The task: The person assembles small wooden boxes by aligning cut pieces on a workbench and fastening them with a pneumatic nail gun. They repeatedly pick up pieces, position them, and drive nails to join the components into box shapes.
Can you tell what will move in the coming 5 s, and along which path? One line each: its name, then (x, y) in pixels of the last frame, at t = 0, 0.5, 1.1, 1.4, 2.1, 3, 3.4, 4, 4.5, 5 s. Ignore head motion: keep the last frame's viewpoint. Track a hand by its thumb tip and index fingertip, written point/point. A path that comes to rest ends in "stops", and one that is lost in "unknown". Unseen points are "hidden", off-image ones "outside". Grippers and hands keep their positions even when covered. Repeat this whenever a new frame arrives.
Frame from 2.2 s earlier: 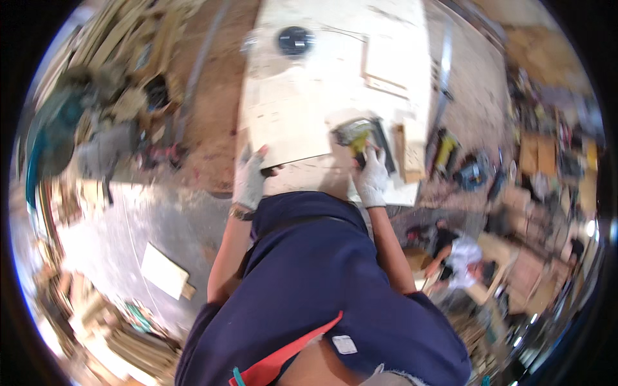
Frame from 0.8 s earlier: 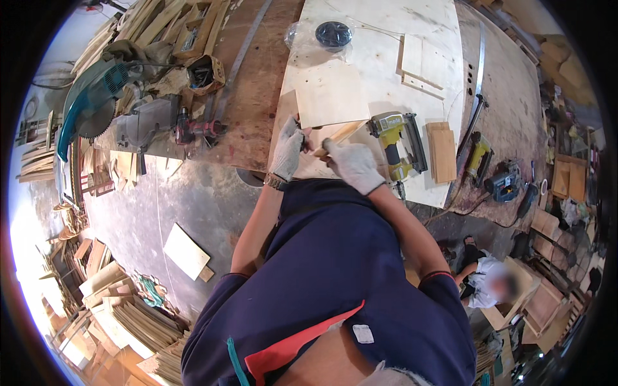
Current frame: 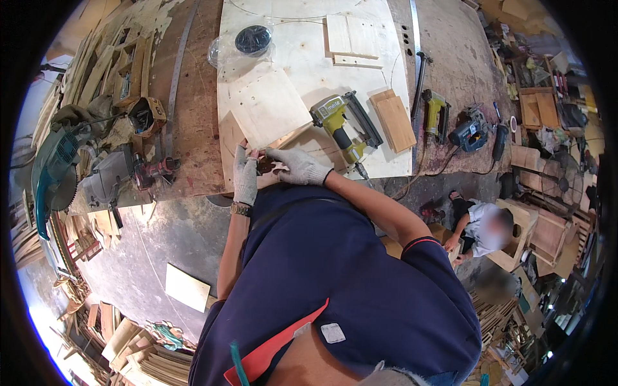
small pale wooden board: (288, 140) (289, 144) (280, 140) (279, 144) (410, 76) stops
small brown wooden board: (396, 123) (396, 123) (396, 123) (396, 123) (394, 119) (275, 144) (282, 140) stops
left hand: (255, 150)/(249, 137) (254, 148)/(250, 136) (250, 157)/(245, 136) (246, 144)/(252, 144) (235, 135)/(239, 135) (251, 141)/(251, 145) (252, 144)/(256, 143) (262, 150)/(256, 138) stops
right hand: (277, 173)/(265, 154) (318, 119)/(319, 127) (303, 119)/(303, 126) (296, 141)/(303, 137) (393, 126)/(409, 118) (306, 143)/(305, 136) (308, 135)/(307, 124) (308, 124)/(309, 125) (308, 119)/(309, 121) (306, 120)/(308, 120)

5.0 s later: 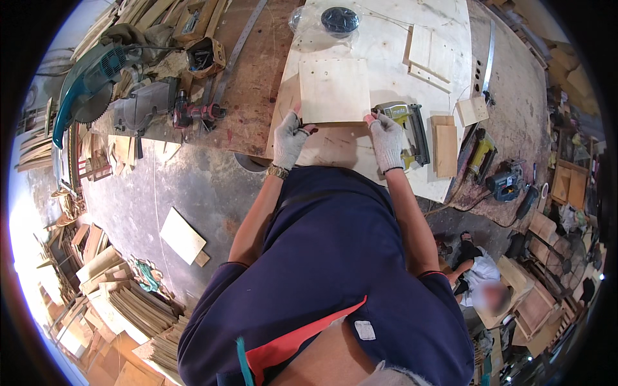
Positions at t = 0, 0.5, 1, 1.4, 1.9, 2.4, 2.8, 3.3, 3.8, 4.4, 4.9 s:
left hand: (311, 125)/(300, 101) (312, 125)/(301, 102) (313, 125)/(300, 102) (303, 122)/(297, 119) (303, 124)/(299, 136) (301, 127)/(303, 121) (300, 126)/(306, 121) (301, 122)/(293, 132) (308, 127)/(300, 124) (337, 126)/(336, 115) (338, 125)/(339, 114)
right hand: (367, 116)/(368, 116) (367, 116)/(368, 116) (367, 117)/(367, 117) (368, 121)/(371, 124) (368, 122)/(374, 130) (370, 126)/(367, 117) (372, 125)/(369, 121) (368, 122)/(374, 129) (366, 122)/(372, 131) (383, 138)/(404, 113) (372, 128)/(371, 120)

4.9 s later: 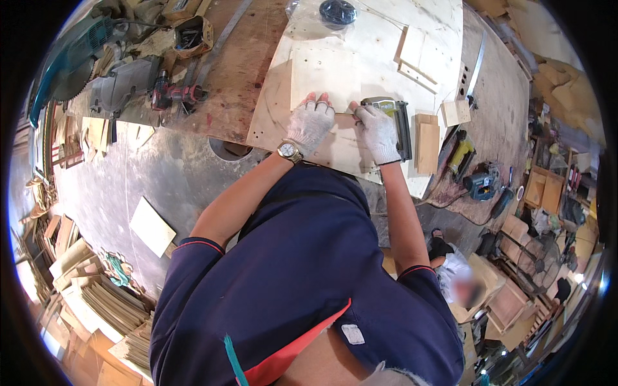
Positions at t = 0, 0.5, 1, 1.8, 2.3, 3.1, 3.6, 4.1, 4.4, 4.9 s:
yellow pneumatic nail gun: (391, 124) (391, 124) (391, 124) (399, 139) (381, 138) (392, 146) (372, 138) (356, 136) (345, 135) (330, 133)
left hand: (323, 116)/(325, 105) (326, 116)/(325, 105) (324, 117)/(321, 108) (326, 116)/(321, 111) (328, 119)/(328, 106) (304, 116)/(306, 99) (296, 115)/(299, 105) (298, 117)/(303, 108) stops
right hand: (358, 121)/(357, 113) (359, 117)/(363, 111) (352, 113)/(353, 121) (393, 138)/(401, 129) (374, 140)/(383, 130) (384, 144)/(393, 135) (363, 139)/(374, 131) (351, 136)/(362, 131) (341, 137)/(350, 130) (325, 136)/(338, 128)

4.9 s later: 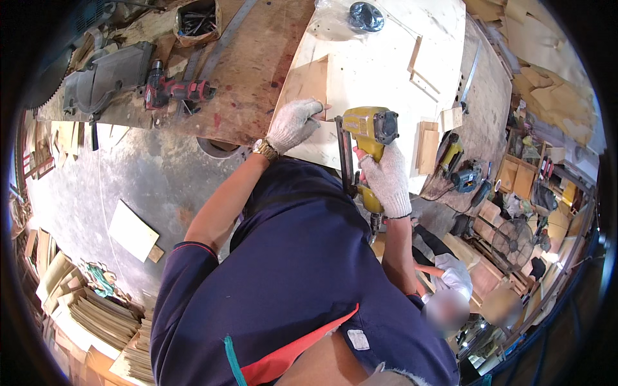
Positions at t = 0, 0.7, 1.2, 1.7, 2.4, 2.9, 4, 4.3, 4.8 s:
yellow pneumatic nail gun: (366, 148) (409, 144) (383, 144) (380, 150) stops
square plywood panel: (359, 88) (361, 89) (359, 99) (415, 65) (422, 9) stops
small brown wooden board: hidden hidden hidden (392, 88) (398, 10) stops
square plywood panel with drilled holes: (433, 64) (433, 64) (433, 64) (433, 64) (433, 64) (429, 63) (322, 95) (317, 88) (332, 34)
small brown wooden board: (428, 152) (428, 152) (428, 152) (428, 152) (428, 152) hidden (427, 144) (429, 147) (387, 101)
left hand: (319, 119)/(326, 112) (321, 93)/(311, 83) (331, 88)/(325, 86) (377, 73)/(361, 51) (281, 126)/(273, 118) (301, 118)/(294, 108) (299, 111)/(300, 108) (267, 88)/(283, 88) (286, 66)/(288, 66)
right hand: (359, 149)/(368, 141) (403, 154)/(422, 139) (388, 144)/(400, 132) (418, 85)/(406, 86) (410, 45)/(434, 56) (411, 67)/(434, 71) (410, 154)/(428, 151) (423, 162)/(430, 156) (399, 115)/(398, 112)

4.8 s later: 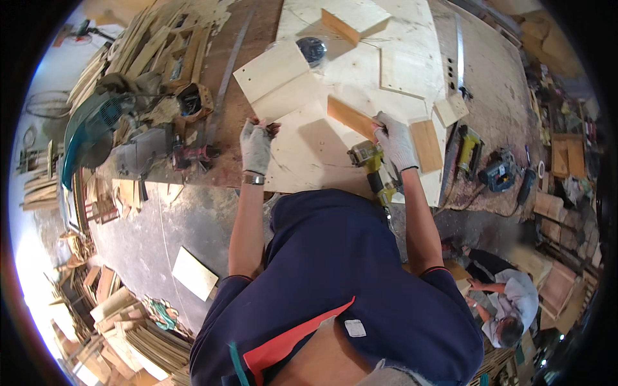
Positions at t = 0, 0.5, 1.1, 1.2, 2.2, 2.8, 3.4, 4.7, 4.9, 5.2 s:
square plywood panel with drilled holes: (276, 81) (309, 95) (316, 101) (315, 101) (310, 96) (310, 97) (343, 74) (347, 72) (319, 91) (317, 95)
small brown wooden board: (352, 118) (318, 124) (321, 129) (321, 130) (318, 124) (318, 126) (318, 127) (319, 126) (323, 124) (325, 125)
left hand: (260, 119)/(263, 118) (287, 120)/(289, 118) (295, 137)/(289, 130) (295, 136)/(289, 131) (289, 126)/(285, 132) (287, 127)/(289, 133) (290, 135)/(285, 138) (292, 134)/(294, 133) (301, 130)/(301, 129) (302, 130)/(299, 127)
right hand: (374, 127)/(375, 124) (344, 115)/(342, 112) (345, 109)/(346, 108) (345, 108)/(346, 107) (339, 100)/(336, 99) (339, 102)/(339, 100) (371, 84)/(366, 91) (380, 88)/(376, 91) (355, 95)/(352, 99) (350, 97)/(349, 102)

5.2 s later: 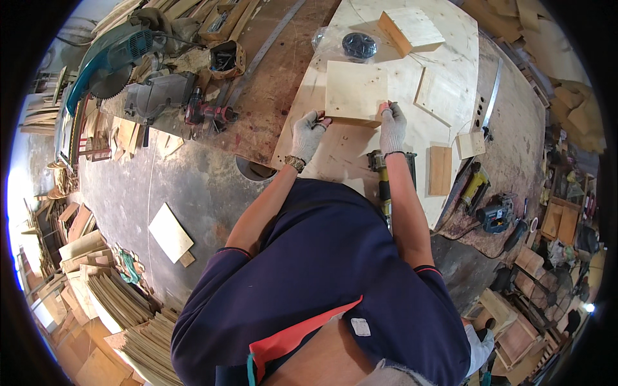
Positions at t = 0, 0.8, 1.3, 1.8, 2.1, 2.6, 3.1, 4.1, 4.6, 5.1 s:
left hand: (328, 120)/(326, 116) (323, 121)/(325, 123) (333, 97)/(326, 100) (337, 99)/(331, 102) (337, 99)/(331, 101) (336, 99)/(330, 99) (334, 99)/(328, 97) (327, 97)/(320, 89) (330, 98)/(322, 90) (334, 100)/(327, 98)
right hand: (384, 103)/(381, 107) (381, 103)/(379, 104) (381, 103)/(379, 103) (385, 125)/(381, 114) (381, 124)/(381, 119) (383, 131)/(384, 129) (382, 127)/(381, 124) (378, 124)/(379, 124) (377, 121)/(374, 125) (389, 138)/(394, 136)

